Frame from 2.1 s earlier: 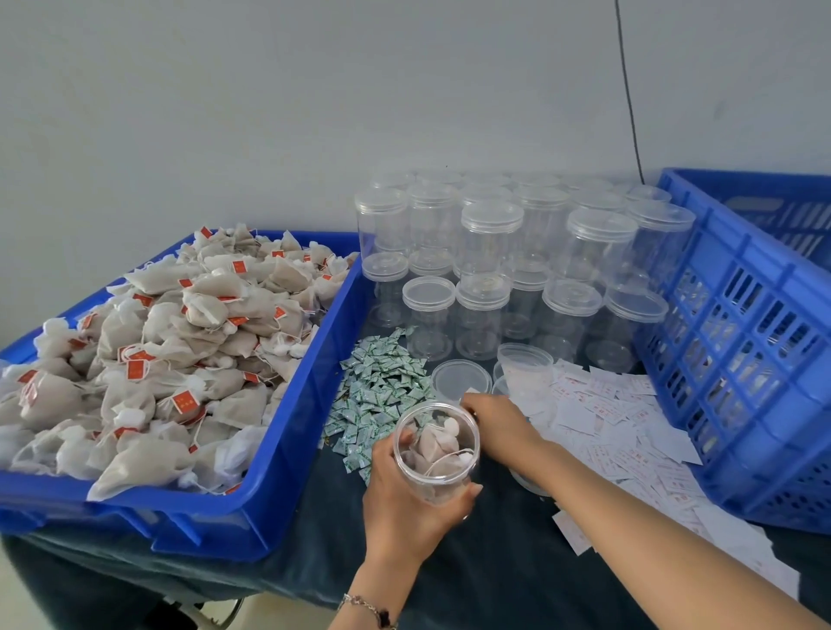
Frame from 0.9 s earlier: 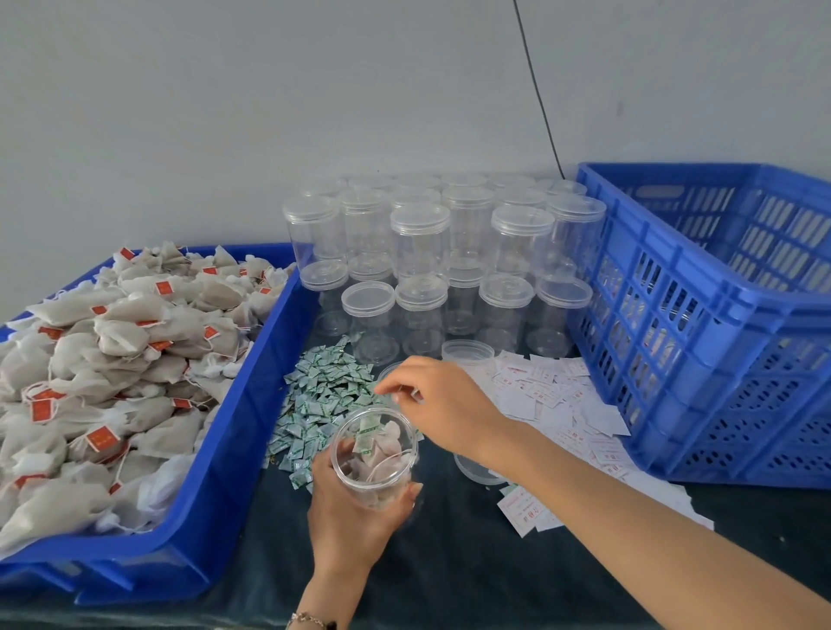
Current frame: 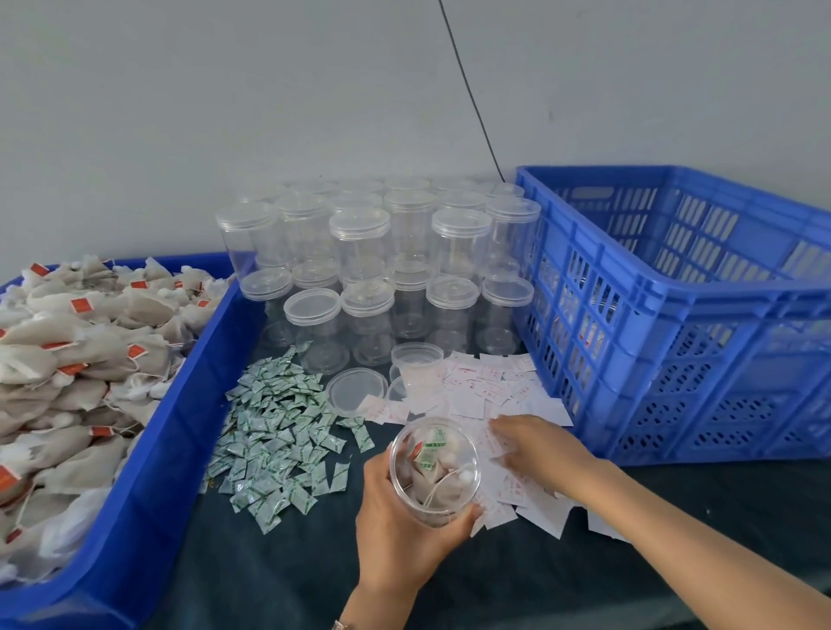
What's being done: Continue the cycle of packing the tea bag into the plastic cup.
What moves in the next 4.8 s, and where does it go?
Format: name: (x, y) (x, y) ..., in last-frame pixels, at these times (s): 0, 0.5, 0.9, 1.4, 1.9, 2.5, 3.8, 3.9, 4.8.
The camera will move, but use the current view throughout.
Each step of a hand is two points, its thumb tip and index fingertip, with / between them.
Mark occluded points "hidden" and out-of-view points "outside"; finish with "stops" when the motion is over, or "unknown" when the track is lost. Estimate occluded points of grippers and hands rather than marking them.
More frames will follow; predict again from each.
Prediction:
clear plastic cup: (435, 472) (434, 473) (433, 471) (430, 475) (453, 426) (733, 53) (590, 254) (584, 262) hidden
white paper label: hidden (504, 408) (473, 399) (428, 485) (451, 445) hidden hidden hidden hidden
left hand: (485, 516)/(415, 444) (487, 517)/(415, 446) (485, 518)/(413, 444) (481, 517)/(415, 441) (502, 456)/(444, 380) (786, 23)/outside unknown
right hand: (501, 454)/(492, 427) (489, 406)/(487, 404) (480, 409)/(454, 378) (438, 483)/(408, 436) (459, 407)/(460, 432) outside unknown

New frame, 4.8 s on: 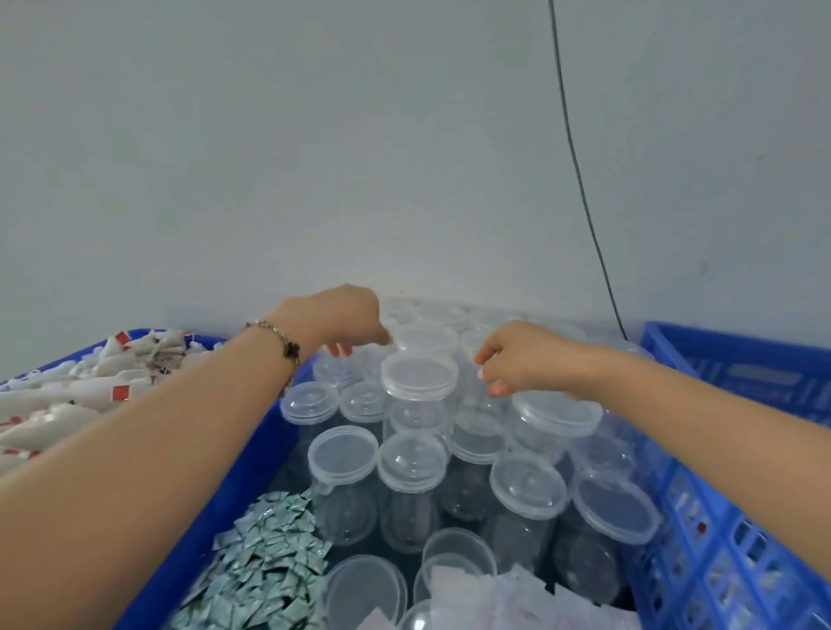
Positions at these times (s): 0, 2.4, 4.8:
clear plastic cup: (419, 409) outside outside
clear plastic lid: (419, 374) outside (374, 581)
left hand: (394, 334)/(373, 339) outside outside
right hand: (493, 371)/(483, 377) outside unknown

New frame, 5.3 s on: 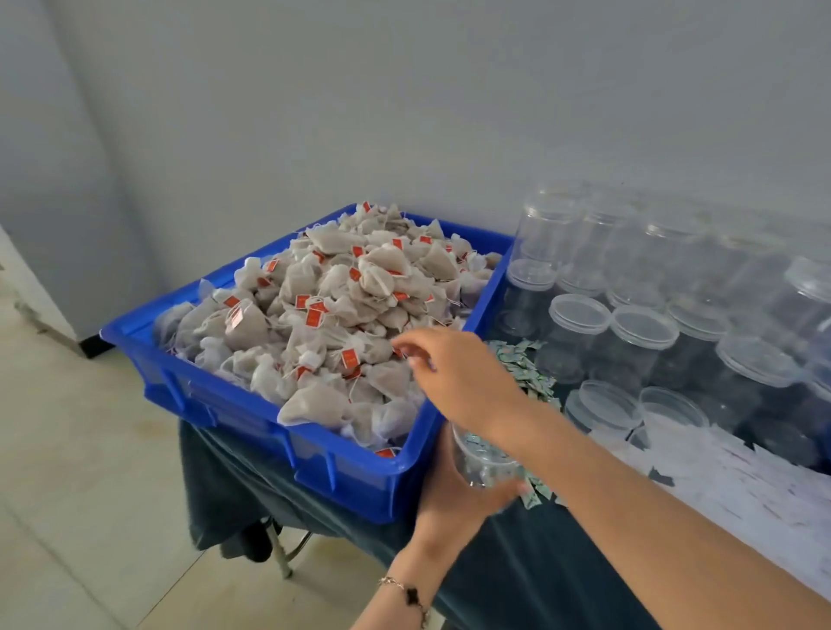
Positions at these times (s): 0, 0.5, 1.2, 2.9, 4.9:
clear plastic cup: (486, 457) (483, 444) (493, 441) (493, 429) (488, 438)
white tea bag: (386, 377) (350, 355) (481, 400) hidden hidden
bluish white tea bag: (395, 417) (395, 417) (395, 417) (376, 416) hidden
white tea bag: (316, 404) (316, 404) (316, 404) (316, 404) (480, 443)
left hand: (527, 488)/(481, 412) (501, 484)/(463, 423) (535, 477)/(464, 402) (500, 494)/(470, 448) (533, 480)/(457, 397)
right hand: (414, 351)/(388, 336) (362, 330)/(357, 339) (480, 343)/(479, 344) (340, 414)/(328, 398) (460, 400)/(453, 381)

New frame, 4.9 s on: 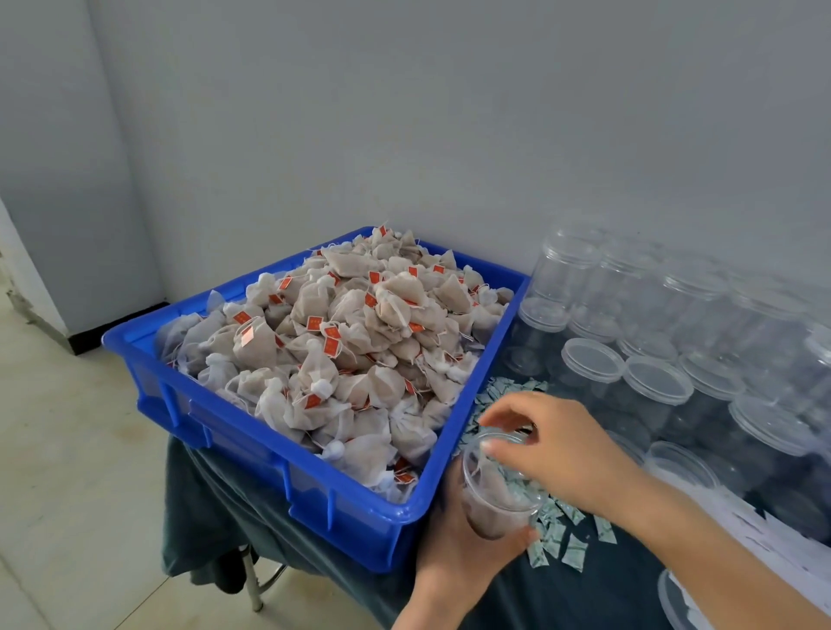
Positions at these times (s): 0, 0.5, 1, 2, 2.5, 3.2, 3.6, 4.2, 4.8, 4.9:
clear plastic cup: (500, 487) hidden hidden (502, 488) (502, 488) (699, 576) (683, 580) (679, 579) stops
white tea bag: (366, 457) hidden hidden (511, 481) (501, 485) (712, 581) (693, 581) (689, 578) (682, 575) (667, 576)
small green sachet: hidden hidden hidden (568, 509) (529, 495) (729, 587) (708, 589) (701, 590) (698, 586) hidden
white paper label: hidden hidden hidden hidden hidden hidden outside (792, 620) (772, 550) (705, 568)

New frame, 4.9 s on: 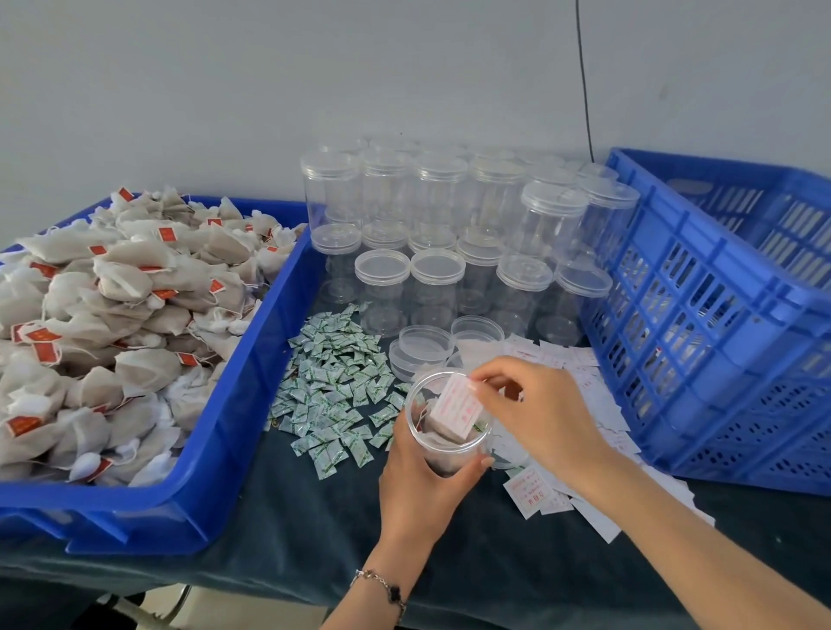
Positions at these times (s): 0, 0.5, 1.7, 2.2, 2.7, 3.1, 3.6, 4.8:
clear plastic cup: (448, 422) (469, 419) (723, 261) (688, 290) hidden hidden hidden hidden
clear plastic cup: (548, 229) (548, 229) (548, 229) (548, 229) (548, 229) (548, 229) (540, 225) (416, 409)
clear plastic lid: (554, 197) (554, 197) (554, 197) (554, 197) (554, 197) (554, 197) (548, 195) (414, 385)
white tea bag: (441, 423) hidden (724, 261) hidden hidden hidden hidden hidden
white paper label: (457, 405) (465, 420) hidden hidden hidden hidden hidden hidden
left hand: (491, 464)/(419, 393) (516, 473)/(451, 383) (734, 247)/(721, 226) (715, 273)/(691, 259) (761, 151)/(738, 160) (565, 190)/(553, 176) (549, 239)/(528, 228) (464, 434)/(407, 387)
right hand: (471, 385)/(463, 380) (501, 397)/(490, 391) (742, 239)/(766, 233) (719, 289)/(693, 282) (724, 168)/(742, 163) (629, 168)/(608, 175) (587, 216)/(587, 213) (372, 405)/(425, 364)

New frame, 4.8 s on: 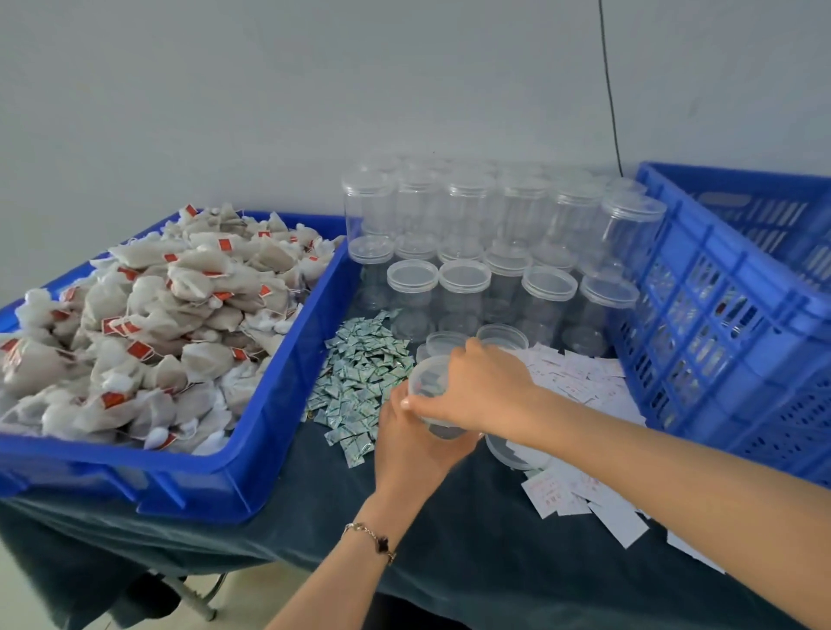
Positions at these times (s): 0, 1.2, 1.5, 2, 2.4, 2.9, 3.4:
clear plastic lid: (438, 383) (427, 391) (431, 399) (439, 400) (436, 396) (437, 393) (501, 372)
left hand: (483, 430)/(431, 385) (470, 428)/(415, 390) (473, 433)/(407, 380) (476, 438)/(409, 387) (474, 435)/(409, 390) (476, 437)/(415, 396) (478, 435)/(414, 389)
right hand: (398, 399)/(449, 365) (386, 410)/(395, 361) (414, 434)/(391, 398) (439, 431)/(398, 387) (440, 405)/(399, 412) (421, 421)/(401, 378) (485, 399)/(497, 358)

